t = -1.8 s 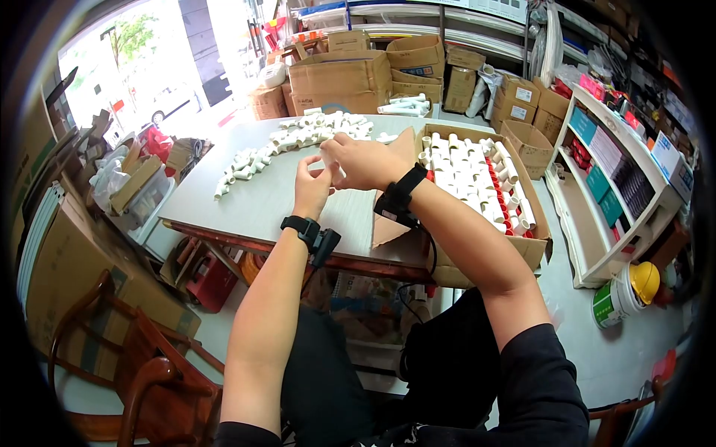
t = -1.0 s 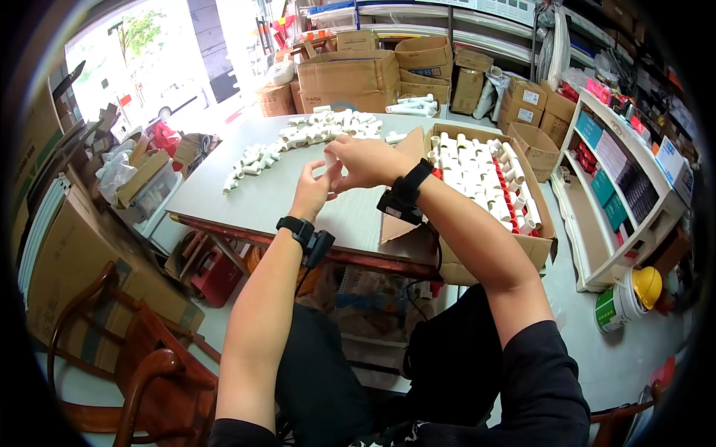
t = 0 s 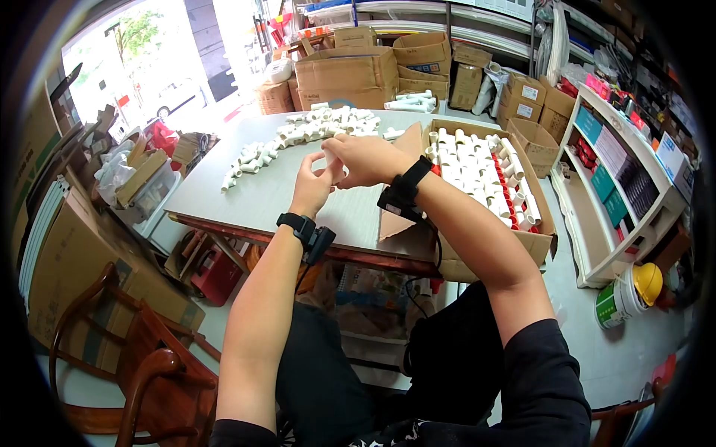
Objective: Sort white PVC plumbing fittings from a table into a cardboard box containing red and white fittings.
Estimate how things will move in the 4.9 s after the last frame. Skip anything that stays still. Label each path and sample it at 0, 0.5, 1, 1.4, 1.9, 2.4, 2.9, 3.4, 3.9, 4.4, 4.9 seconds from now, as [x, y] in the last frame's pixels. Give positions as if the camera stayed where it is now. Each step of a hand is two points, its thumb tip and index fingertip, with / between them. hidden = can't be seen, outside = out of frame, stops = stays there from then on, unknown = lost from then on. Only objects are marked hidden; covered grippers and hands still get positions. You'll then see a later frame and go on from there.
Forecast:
white PVC tee fitting: [333, 165] [338, 164] [343, 161] [345, 161] [344, 163] [346, 163] [379, 140] [503, 136] [517, 179] [515, 185] [513, 186]
left hand: [340, 158]/[327, 156] [344, 158]/[332, 156] [345, 155]/[338, 154] [348, 155]/[340, 156] [330, 155]/[337, 159] [328, 157]/[335, 157] [347, 152]/[353, 157] [358, 161]/[365, 166] [366, 162]/[372, 168] [365, 164]/[370, 170] [374, 162]/[377, 168]
right hand: [342, 183]/[332, 151] [346, 183]/[338, 151] [343, 184]/[348, 150] [348, 184]/[350, 150] [349, 181]/[348, 148] [348, 186]/[343, 144] [383, 165]/[380, 121] [507, 153]/[504, 123] [524, 191]/[520, 164] [523, 200]/[517, 169] [512, 193]/[520, 168]

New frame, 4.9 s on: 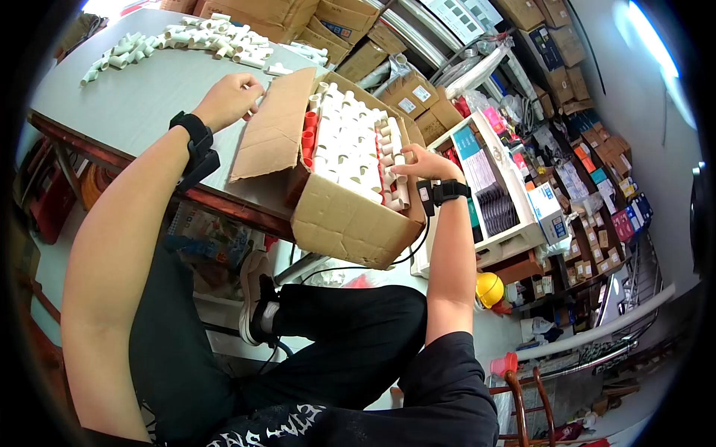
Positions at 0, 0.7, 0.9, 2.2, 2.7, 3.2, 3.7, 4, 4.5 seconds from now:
left hand: [263, 86]/[262, 95] [262, 87]/[261, 95] [259, 88]/[257, 95] [250, 89]/[248, 97] [244, 90]/[243, 99] [205, 97]/[203, 105] [136, 111]/[136, 114] [127, 96]/[124, 100] [124, 71]/[123, 83]
right hand: [395, 173]/[407, 152] [394, 175]/[407, 154] [394, 174]/[407, 153] [394, 171]/[406, 157] [419, 100]/[423, 112] outside outside/[239, 9] [210, 33]/[206, 45] [190, 73]/[185, 77]

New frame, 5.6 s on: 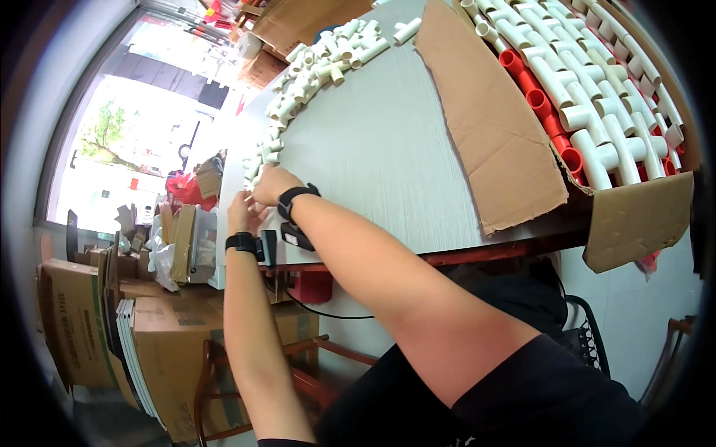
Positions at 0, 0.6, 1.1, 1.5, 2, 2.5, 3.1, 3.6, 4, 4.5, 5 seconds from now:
white PVC tee fitting: hidden [256, 178] [256, 173] [281, 159] hidden hidden hidden [309, 128] [292, 89] outside hidden
left hand: [245, 190]/[252, 191] [245, 172]/[256, 176] [247, 174]/[256, 182] [270, 169]/[280, 175] [494, 277]/[486, 276] [477, 351]/[469, 348] [473, 225]/[461, 224] [294, 110]/[313, 113] [304, 115]/[321, 106] outside [433, 44]/[437, 46]
right hand: [261, 189]/[269, 176] [257, 187]/[268, 177] [256, 184]/[267, 172] [294, 149]/[294, 146] [308, 114]/[290, 110] [293, 120]/[290, 116] [317, 80]/[314, 83] [325, 70]/[316, 63] [290, 56]/[289, 47] outside unknown

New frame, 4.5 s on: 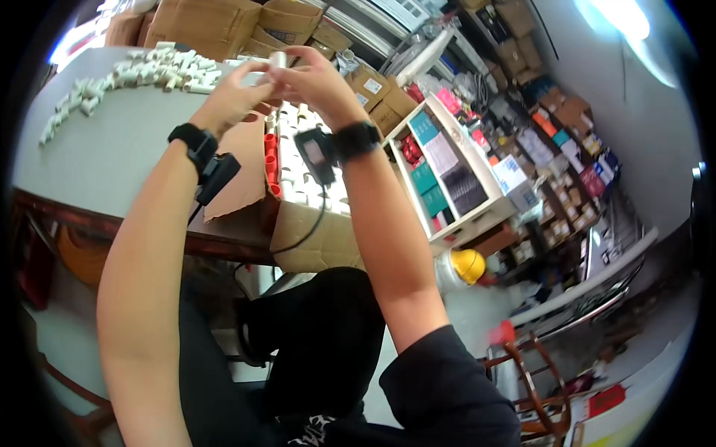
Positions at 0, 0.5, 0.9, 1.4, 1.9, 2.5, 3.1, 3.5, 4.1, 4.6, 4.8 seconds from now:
white PVC tee fitting: [277, 66] [367, 152] [374, 188] [372, 194] [370, 195] [369, 195] [365, 192] [374, 200] stops
left hand: [281, 81]/[273, 75] [251, 103]/[249, 107] [234, 108]/[232, 111] [235, 116]/[233, 120] [232, 119]/[228, 123] [223, 121]/[222, 124] [216, 121]/[212, 125] [203, 123]/[200, 128] [168, 136]/[167, 140] [88, 126]/[89, 141] [73, 117]/[72, 126]
right hand: [278, 74]/[285, 56] [365, 148]/[367, 136] [374, 187]/[378, 177] [372, 192]/[375, 184] [370, 193]/[373, 181] [367, 182]/[372, 176] [360, 181]/[359, 183] [354, 169]/[353, 165] [175, 91]/[171, 96] [141, 125]/[137, 133] [120, 124]/[116, 126]

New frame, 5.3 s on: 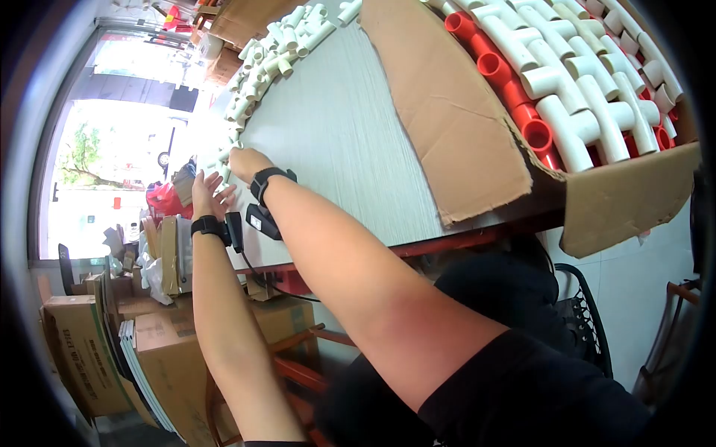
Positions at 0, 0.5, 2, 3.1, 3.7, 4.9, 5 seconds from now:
white PVC tee fitting: hidden [223, 165] hidden outside outside outside outside
left hand: [200, 171]/[218, 173] [215, 160]/[231, 161] unknown

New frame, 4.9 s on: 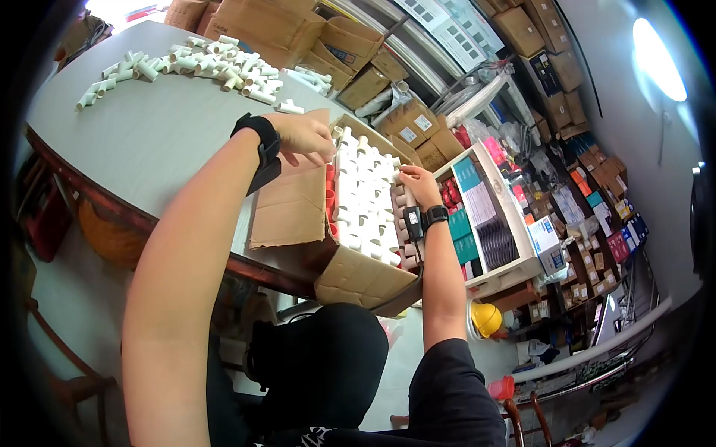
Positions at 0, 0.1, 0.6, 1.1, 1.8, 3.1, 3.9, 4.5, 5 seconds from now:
left hand: [336, 152]/[329, 153] [337, 152]/[330, 153] [335, 152]/[328, 153] [338, 155]/[330, 154] [335, 162]/[329, 157] [191, 119]/[191, 123] [78, 119]/[81, 123] [76, 101]/[73, 102] [89, 90]/[76, 87]
right hand: [402, 175]/[401, 171] [401, 175]/[400, 171] [401, 179]/[403, 170] [438, 167]/[432, 163] [418, 244]/[426, 234] [218, 81]/[241, 95] [126, 137]/[125, 134] [108, 117]/[106, 117] [153, 101]/[156, 100]

